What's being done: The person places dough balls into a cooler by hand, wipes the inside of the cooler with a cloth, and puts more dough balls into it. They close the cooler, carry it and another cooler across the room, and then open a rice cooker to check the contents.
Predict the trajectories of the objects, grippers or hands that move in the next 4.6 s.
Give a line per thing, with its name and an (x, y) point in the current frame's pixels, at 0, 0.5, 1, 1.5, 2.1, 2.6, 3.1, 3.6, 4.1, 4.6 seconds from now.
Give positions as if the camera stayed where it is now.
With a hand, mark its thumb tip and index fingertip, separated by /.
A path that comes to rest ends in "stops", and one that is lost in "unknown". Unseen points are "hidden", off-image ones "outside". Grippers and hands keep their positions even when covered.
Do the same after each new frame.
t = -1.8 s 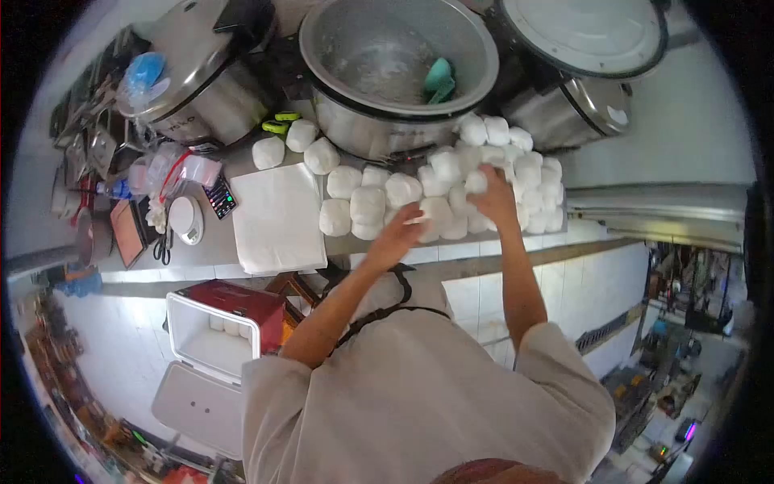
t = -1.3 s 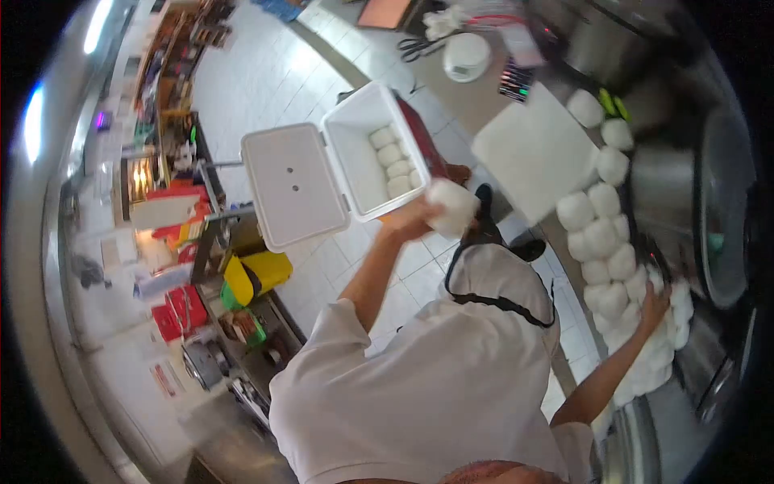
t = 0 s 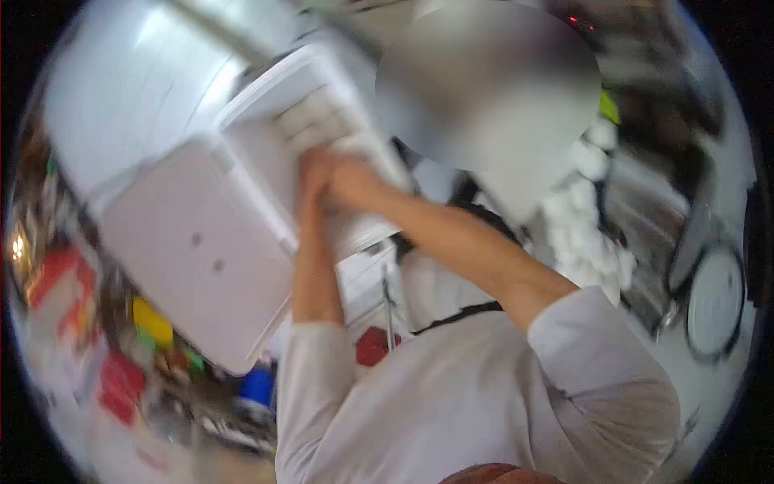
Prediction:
white dough ball: hidden (574, 226) (555, 247) (310, 135) (308, 140) hidden hidden hidden hidden hidden
white dough ball: hidden (611, 284) (578, 270) (419, 201) (334, 124) (327, 129) stops
white dough ball: (595, 114) (595, 114) (595, 114) (595, 114) (595, 114) (595, 114) (578, 100) (531, 224) (287, 113) (284, 104)
white dough ball: (590, 160) (590, 160) (590, 160) (590, 160) (590, 160) (590, 160) (590, 160) (592, 155) (600, 152) (608, 142)
left hand: (334, 163)/(330, 159) (598, 254)/(609, 229) (585, 270)/(576, 240) (319, 156)/(297, 120) (327, 141)/(310, 126) (473, 179)/(475, 155) (577, 125)/(590, 99) (526, 226)/(544, 196) (296, 116)/(281, 105) (307, 108)/(301, 98)
right hand: (330, 182)/(331, 176) (603, 279)/(614, 274) (570, 271)/(588, 265) (429, 220)/(408, 160) (334, 132)/(325, 119) (560, 235)/(574, 211) (609, 274)/(612, 265) (590, 155)/(610, 148) (603, 148)/(607, 138) (615, 133)/(613, 119)

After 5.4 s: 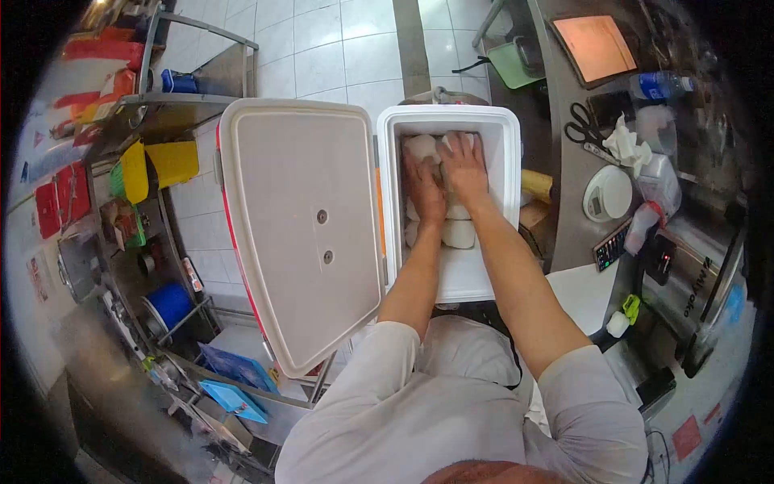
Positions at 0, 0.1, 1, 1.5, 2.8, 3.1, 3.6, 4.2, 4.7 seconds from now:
red and white cooler: (449, 203) (449, 203) (454, 209) (449, 206) (417, 227) (417, 230) (443, 288) (475, 302) (473, 300)
white dough ball: (420, 150) (420, 150) (462, 230) stops
white dough ball: (457, 149) (457, 148) (495, 270) stops
left hand: (437, 174)/(428, 159) (434, 172)/(411, 157) (445, 165)/(420, 156) (471, 165)/(453, 165) (347, 265)/(346, 264) (343, 266)/(343, 264) (391, 334)/(383, 321) (424, 348)/(420, 338) (406, 426)/(402, 414)
right hand: (444, 162)/(443, 144) (444, 167)/(440, 148) (499, 261)/(516, 226) (496, 262)/(512, 233) (436, 291)/(447, 280) (433, 303)/(444, 292) (463, 348)/(475, 340) (483, 360)/(501, 347) (520, 428)/(523, 422)

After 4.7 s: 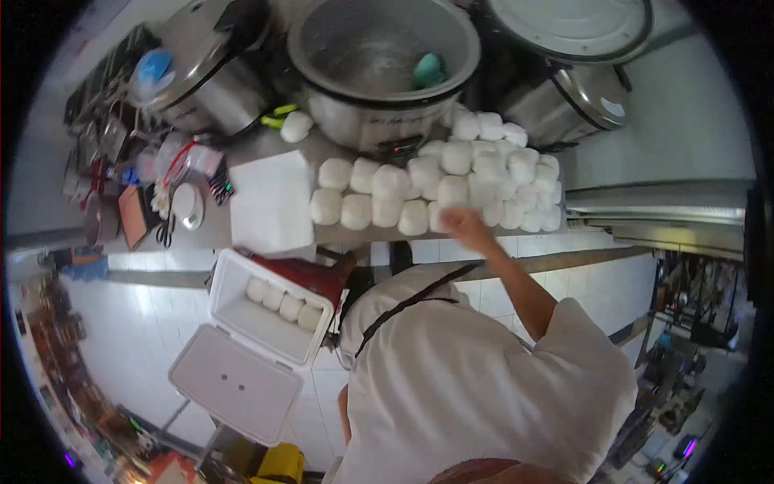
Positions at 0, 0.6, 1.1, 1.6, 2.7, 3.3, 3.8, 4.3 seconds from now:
white dough ball: (452, 190) (481, 188) (283, 311) (305, 321) hidden (304, 322) stops
white dough ball: hidden (509, 176) (504, 172) (273, 331) hidden (305, 310) stops
white dough ball: hidden hidden hidden hidden (454, 188) (316, 304) (275, 309) (277, 310)
white dough ball: hidden hidden hidden hidden (546, 172) (407, 236) (266, 306) (269, 305)
left hand: (374, 388)/(378, 382) (501, 186)/(490, 180) (286, 312)/(270, 304) (301, 317)/(302, 313) (470, 198)/(462, 179) (306, 296)/(312, 277) (277, 302)/(267, 291) (286, 310)/(277, 302)
right hand: (443, 226)/(441, 218) (511, 191)/(516, 160) (486, 163)/(497, 146) (290, 321)/(271, 326) (531, 178)/(550, 167) (425, 213)/(408, 215) (276, 305)/(263, 298) (295, 320)/(274, 316)

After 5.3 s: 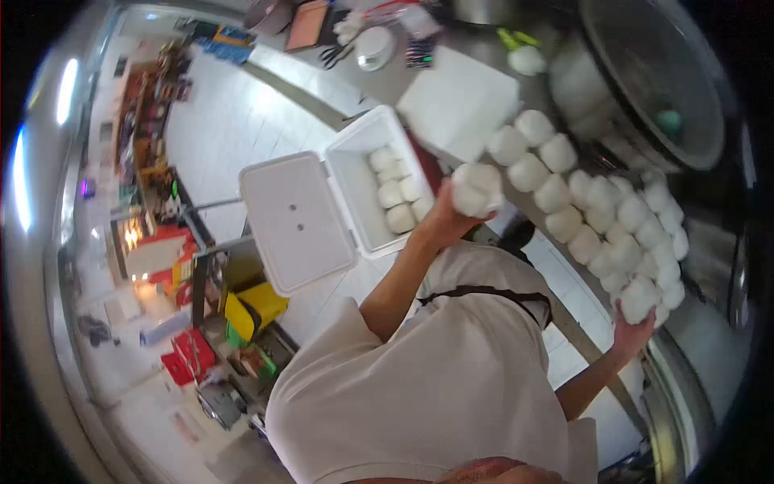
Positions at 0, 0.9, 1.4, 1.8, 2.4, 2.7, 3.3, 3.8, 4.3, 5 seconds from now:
white dough ball: (476, 190) (383, 178) stops
white dough ball: (637, 299) (401, 165) stops
white dough ball: hidden hidden hidden (600, 242) (520, 225) (369, 158) stops
white dough ball: hidden hidden hidden (647, 288) (636, 297) (400, 171) (391, 142) stops
white dough ball: (507, 145) (507, 145) (507, 145) (507, 145) (507, 145) (507, 145) (509, 146) (510, 146) (482, 146) (397, 219)
white dough ball: hidden hidden hidden hidden hidden hidden hidden (605, 213) (607, 196) (419, 210)
left hand: (459, 180)/(481, 172) (392, 177)/(380, 165) (392, 176)/(379, 163) (606, 268)/(616, 239) (517, 219)/(517, 198) (378, 166)/(357, 147) (387, 166)/(374, 155) (523, 161)/(516, 136) (485, 148)/(462, 127) (400, 225)/(398, 209)
right hand: (637, 304)/(645, 289) (398, 174)/(393, 164) (401, 206)/(393, 186) (643, 276)/(662, 284) (645, 301)/(652, 281) (396, 188)/(394, 150) (378, 150)/(377, 137) (590, 213)/(616, 202) (606, 200)/(613, 187) (409, 219)/(407, 210)

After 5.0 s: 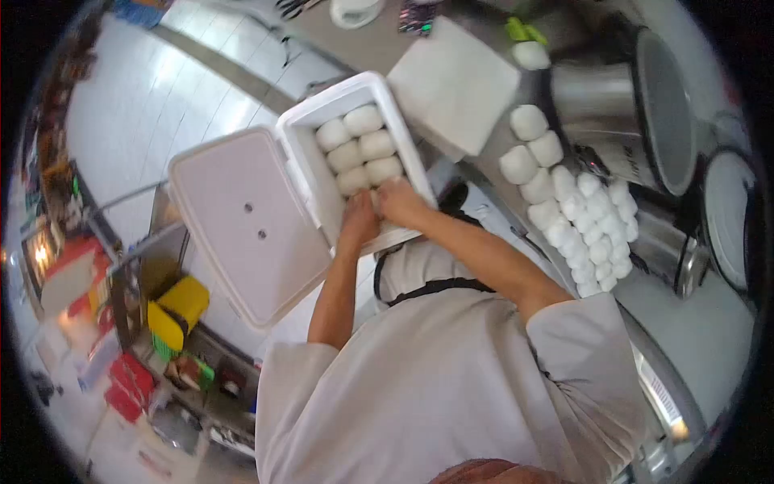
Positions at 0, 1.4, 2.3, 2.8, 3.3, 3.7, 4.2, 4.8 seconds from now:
white dough ball: hidden (592, 215) (347, 185) (350, 185) stops
white dough ball: hidden (614, 246) (382, 171) stops
white dough ball: hidden hidden hidden hidden (609, 216) (620, 229) (337, 161) hidden
white dough ball: hidden hidden hidden hidden (620, 249) (622, 266) (357, 143) hidden
left hand: (372, 215)/(368, 195) (604, 224)/(598, 194) (356, 189)/(354, 169) (459, 166)/(456, 148) (607, 235)/(620, 217) (619, 243)/(624, 214) (351, 163)/(338, 142) (418, 159)/(400, 138)
right hand: (388, 209)/(382, 197) (613, 245)/(618, 229) (379, 180)/(369, 168) (560, 213)/(575, 193) (613, 243)/(634, 242) (629, 257)/(627, 252) (360, 164)/(342, 142) (521, 219)/(525, 194)

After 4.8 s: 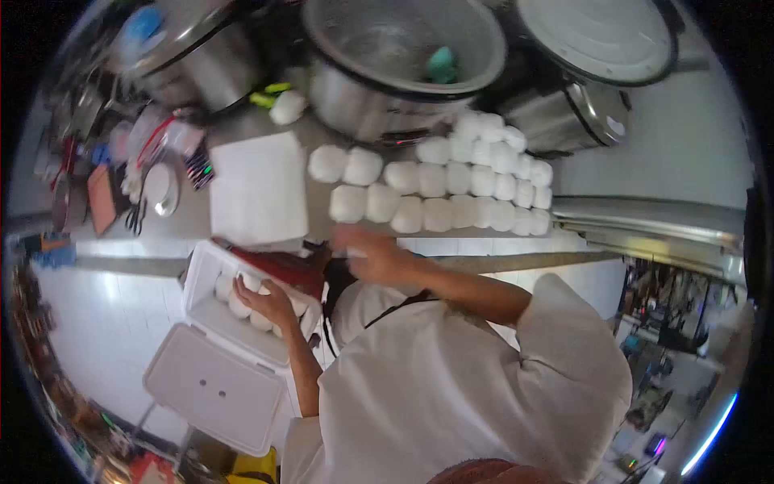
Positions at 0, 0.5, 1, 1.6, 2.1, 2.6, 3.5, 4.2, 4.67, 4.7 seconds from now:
white dough ball: hidden (506, 157) (391, 214) (217, 290) stops
white dough ball: hidden (537, 170) (472, 215) (223, 267) stops
white dough ball: (328, 163) (328, 163) (328, 163) (328, 163) (328, 163) (328, 162) (265, 323) (275, 330) stops
white dough ball: (382, 202) (382, 202) (382, 202) (382, 202) (382, 202) (378, 202) (277, 289) (292, 299) stops
white dough ball: (348, 203) (348, 203) (348, 203) (348, 203) (348, 203) (348, 203) (348, 203) (348, 203) (370, 221) (368, 222)
left hand: (263, 279)/(240, 276) (523, 169)/(508, 144) (405, 230)/(375, 199) (227, 288)/(207, 285) (257, 301)/(239, 298) (340, 173)/(345, 150) (271, 330)/(255, 316) (275, 306)/(265, 293) (363, 177)/(354, 154) (361, 178)/(349, 155)
right hand: (354, 262)/(337, 243) (529, 172)/(543, 161) (483, 220)/(459, 193) (226, 289)/(214, 279) (294, 318)/(278, 305) (385, 208)/(381, 182) (266, 315)/(255, 293) (311, 263)/(304, 240) (361, 236)/(348, 214) (363, 235)/(350, 214)

